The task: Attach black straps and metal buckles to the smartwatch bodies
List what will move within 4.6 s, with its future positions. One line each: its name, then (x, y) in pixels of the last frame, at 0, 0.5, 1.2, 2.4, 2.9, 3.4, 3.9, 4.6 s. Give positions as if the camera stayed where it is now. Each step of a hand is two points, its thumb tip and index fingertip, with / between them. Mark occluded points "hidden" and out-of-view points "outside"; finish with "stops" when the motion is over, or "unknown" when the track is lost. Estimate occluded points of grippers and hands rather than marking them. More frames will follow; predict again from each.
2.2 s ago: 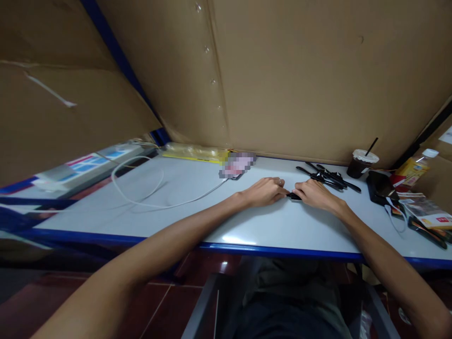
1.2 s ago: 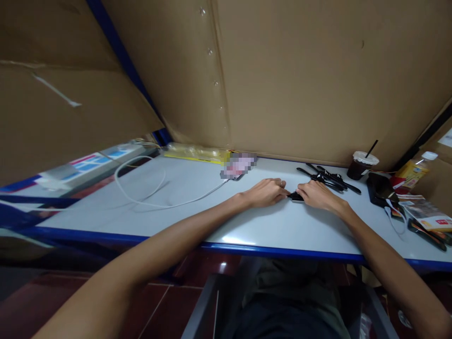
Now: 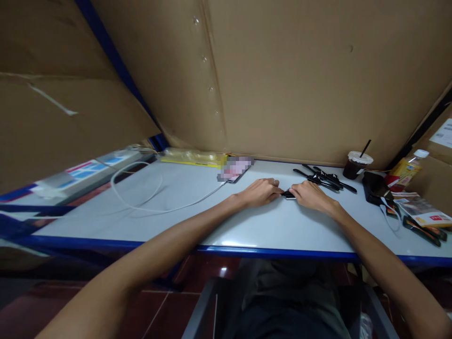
right hand: (291, 190)/(294, 197) (291, 189)/(296, 196) (291, 189)/(295, 197) (291, 189)/(295, 197) (291, 189)/(296, 197) (293, 190)/(294, 195) (293, 190)/(294, 196) (304, 199)/(298, 198)

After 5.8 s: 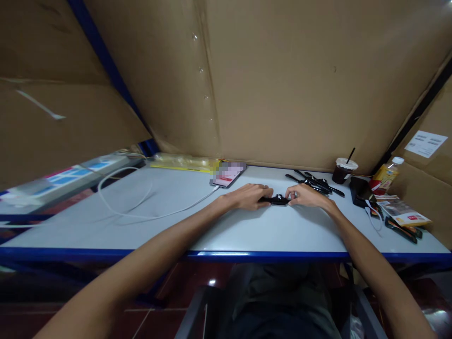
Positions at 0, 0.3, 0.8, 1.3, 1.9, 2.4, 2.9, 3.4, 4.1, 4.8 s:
left hand: (269, 203)/(268, 201) (268, 203)/(269, 201) (272, 203)/(277, 196) (272, 203)/(277, 197) (272, 203)/(274, 199) (272, 203)/(270, 203) (272, 203)/(270, 203) (272, 203)/(269, 203) (273, 203)/(270, 203) (279, 205)/(275, 204)
right hand: (290, 205)/(285, 200) (290, 205)/(282, 197) (290, 204)/(282, 198) (290, 205)/(282, 199) (291, 205)/(284, 200) (293, 201)/(288, 204) (294, 201)/(288, 204) (294, 201)/(287, 202) (286, 190)/(286, 195) (282, 196)/(284, 201)

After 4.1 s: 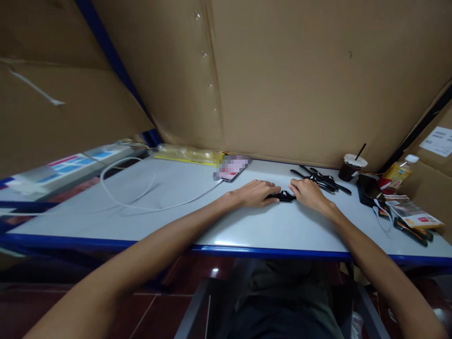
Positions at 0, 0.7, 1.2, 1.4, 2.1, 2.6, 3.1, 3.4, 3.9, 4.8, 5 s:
left hand: (277, 199)/(274, 198) (284, 201)/(280, 200) (284, 202)/(280, 201) (284, 203)/(278, 200) (279, 195)/(274, 191) (280, 194)/(276, 192) (280, 194)/(275, 192) (280, 194)/(275, 192) (280, 194)/(275, 192) (270, 193)/(269, 191) (267, 192)/(269, 192)

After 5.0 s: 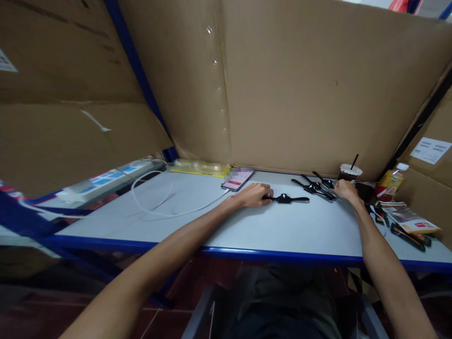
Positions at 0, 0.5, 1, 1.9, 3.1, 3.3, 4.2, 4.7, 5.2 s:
black smartwatch with straps: (284, 199) (283, 193) (281, 187) stops
black smartwatch with straps: (328, 184) (322, 178) (300, 192) (279, 202) stops
left hand: (269, 200)/(270, 200) (268, 195)/(269, 193) (270, 182)/(273, 177) (284, 209)/(280, 203) stops
right hand: (335, 192)/(335, 191) (329, 188)/(327, 185) (313, 198)/(309, 196) (282, 202)/(288, 207) (286, 202)/(284, 203) (286, 202)/(284, 203) (286, 203)/(284, 203) stops

